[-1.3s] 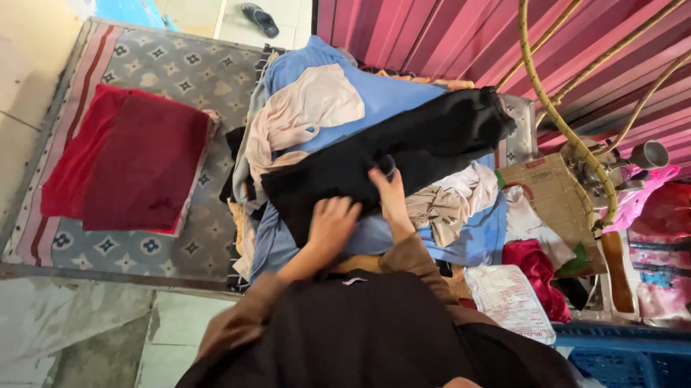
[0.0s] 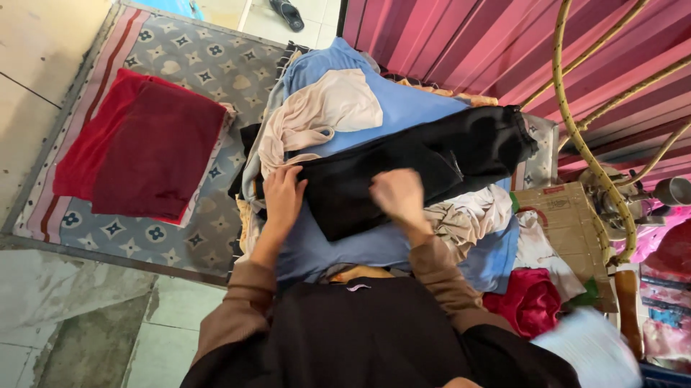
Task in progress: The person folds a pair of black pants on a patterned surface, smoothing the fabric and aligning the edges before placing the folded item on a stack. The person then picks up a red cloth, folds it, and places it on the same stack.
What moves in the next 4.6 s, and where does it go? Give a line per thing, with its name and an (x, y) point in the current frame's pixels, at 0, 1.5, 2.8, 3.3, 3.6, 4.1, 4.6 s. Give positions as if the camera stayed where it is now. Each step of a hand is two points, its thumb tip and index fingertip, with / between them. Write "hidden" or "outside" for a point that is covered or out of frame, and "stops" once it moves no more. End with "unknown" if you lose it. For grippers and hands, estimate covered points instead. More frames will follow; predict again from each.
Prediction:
left hand: (303, 180)/(298, 168) (356, 160)/(354, 158) (403, 171)/(393, 157) (394, 147)/(384, 154) (357, 165)/(351, 158) (322, 181)/(320, 177) (317, 170)/(323, 165)
right hand: (374, 190)/(381, 188) (374, 235)/(369, 230) (481, 118)/(471, 103) (501, 114)/(495, 105) (494, 122)/(495, 100) (366, 247)/(358, 238) (355, 248)/(350, 238)

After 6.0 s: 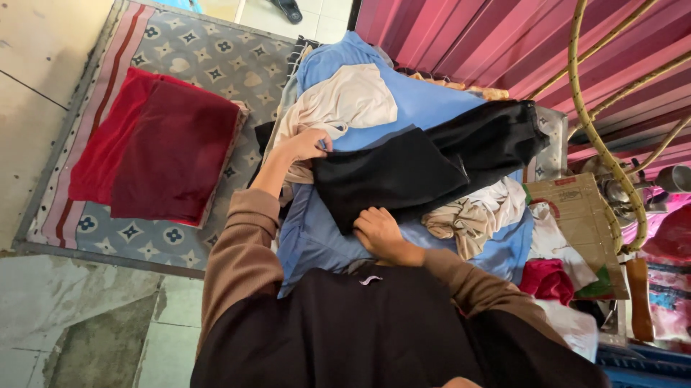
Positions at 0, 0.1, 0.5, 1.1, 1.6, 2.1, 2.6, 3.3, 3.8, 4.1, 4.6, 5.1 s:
black pants: (426, 164) (425, 163) (425, 166) (425, 165) (427, 167) (413, 161) (384, 163) (377, 170) (371, 171) (372, 179) (311, 201) (293, 178)
left hand: (326, 155)/(329, 149) (330, 156)/(332, 150) (340, 189)/(335, 174) (329, 174)/(323, 157) (336, 172)/(329, 148) (427, 227)/(438, 192) (430, 229)/(437, 197) (317, 190)/(310, 184) (319, 194)/(315, 189) (330, 200)/(316, 184) (281, 192)/(286, 157) (190, 193)/(188, 189)
right hand: (354, 234)/(357, 229) (352, 232)/(356, 225) (398, 143)/(411, 118) (412, 146)/(423, 142) (438, 129)/(448, 127) (520, 145)/(511, 139) (406, 164)/(411, 152) (378, 185)/(374, 173) (328, 186)/(321, 185) (326, 191)/(304, 186) (337, 189)/(318, 163) (333, 134)/(329, 135)

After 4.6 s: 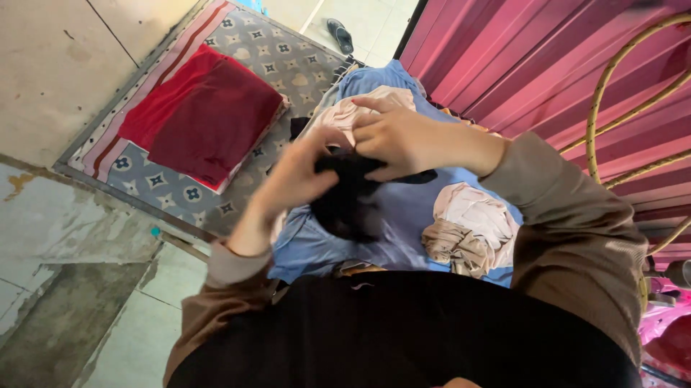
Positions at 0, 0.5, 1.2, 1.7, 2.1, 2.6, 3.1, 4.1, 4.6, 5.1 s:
black pants: (354, 189) (330, 180) (326, 182) (323, 171) (327, 167) (321, 166) (313, 174) (324, 187) (275, 150) (168, 127)
left hand: (330, 174)/(344, 143) (237, 172)/(236, 168) (272, 176)/(254, 172) (298, 240)/(293, 224) (297, 231)/(295, 217) (311, 227)/(300, 206) (324, 219)/(315, 199) (269, 196)/(251, 197) (214, 175)/(202, 169) (131, 164)/(76, 155)
right hand: (378, 185)/(367, 158) (376, 148)/(370, 149) (363, 135)/(366, 122) (317, 232)/(301, 233) (319, 210)/(307, 200) (338, 185)/(332, 177) (355, 148)/(372, 139) (364, 145)/(374, 142) (315, 101)/(311, 88) (209, 75)/(220, 78)

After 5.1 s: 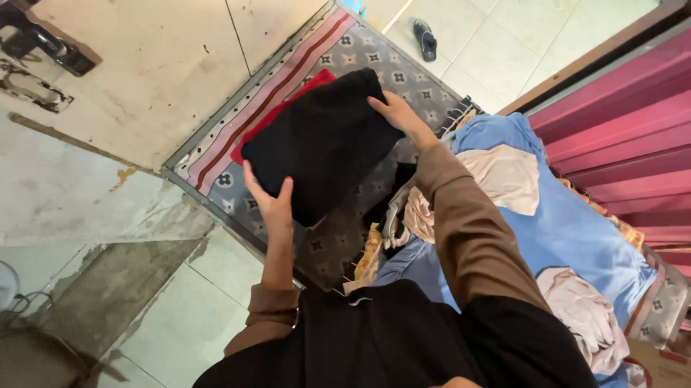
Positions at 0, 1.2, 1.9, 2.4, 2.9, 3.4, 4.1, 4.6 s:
black pants: (322, 145) (328, 140) (290, 88) (304, 141) (302, 136) (315, 144) stops
left hand: (288, 180)/(246, 161) (277, 147)/(252, 127) (282, 198)/(309, 186) (262, 197)/(246, 183) (285, 182)/(248, 158) (304, 189)/(270, 158) (255, 141)/(242, 140) (259, 169)/(219, 160)
right hand: (368, 99)/(371, 101) (369, 84)/(364, 86) (396, 39)/(385, 42) (383, 72)/(371, 87) (350, 78)/(354, 84) (369, 82)/(363, 95) (359, 73)/(366, 75) (351, 84)/(359, 95)

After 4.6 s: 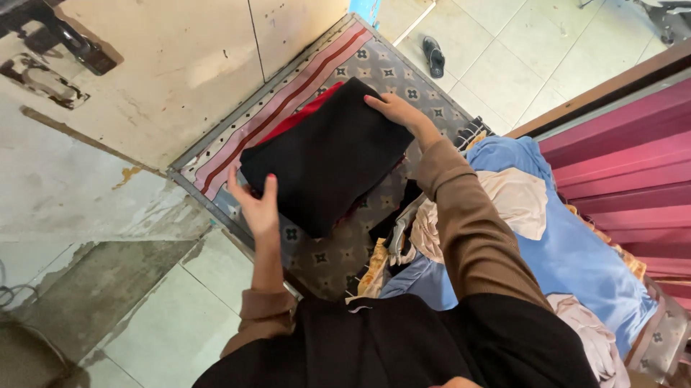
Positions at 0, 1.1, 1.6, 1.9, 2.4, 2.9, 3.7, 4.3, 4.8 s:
black pants: (327, 156) (368, 162) (555, 290) (532, 280) (527, 275) (478, 274) (464, 269) (467, 273) (473, 274)
left hand: (271, 177)/(232, 166) (383, 214)/(364, 167) (503, 313)/(520, 279) (475, 297)/(483, 269) (421, 234)/(443, 227) (367, 267)/(368, 252) (348, 260)/(346, 234) (345, 294)/(356, 276) (357, 296)/(352, 272)
right hand: (366, 98)/(372, 109) (411, 142)/(398, 144) (576, 313)/(606, 309) (573, 303)/(578, 301) (471, 295)/(476, 286) (469, 286)/(488, 275) (456, 267)/(460, 263) (460, 286)/(475, 271) (490, 290)/(505, 280)

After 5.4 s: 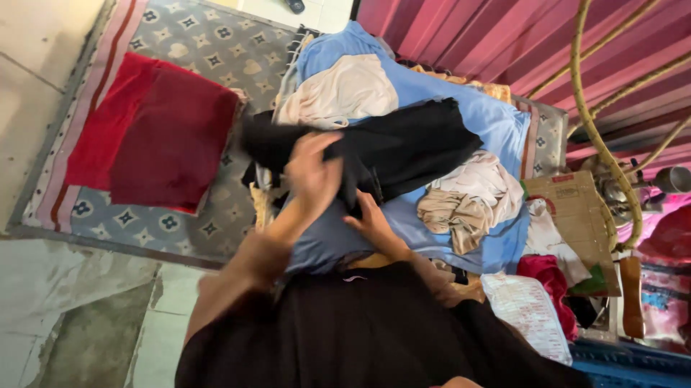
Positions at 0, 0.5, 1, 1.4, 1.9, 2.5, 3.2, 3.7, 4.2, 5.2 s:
black pants: (369, 151) (385, 146) (383, 148) (390, 150) (400, 156) (395, 158) (391, 142) (391, 150) (395, 151) (145, 129)
left hand: (332, 155)/(332, 137) (415, 169)/(422, 149) (359, 206)/(372, 184) (373, 210)/(387, 190) (344, 145)/(336, 136) (344, 142)/(333, 136) (394, 199)/(394, 171) (336, 134)/(331, 138) (360, 181)/(354, 172) (144, 194)/(106, 192)
right hand: (342, 218)/(348, 186) (380, 201)/(369, 201) (432, 127)/(442, 131) (451, 139)/(461, 143) (438, 99)/(439, 93) (430, 97)/(432, 96) (442, 125)/(453, 122) (436, 125)/(449, 130) (438, 126)/(437, 139) (178, 56)/(189, 69)

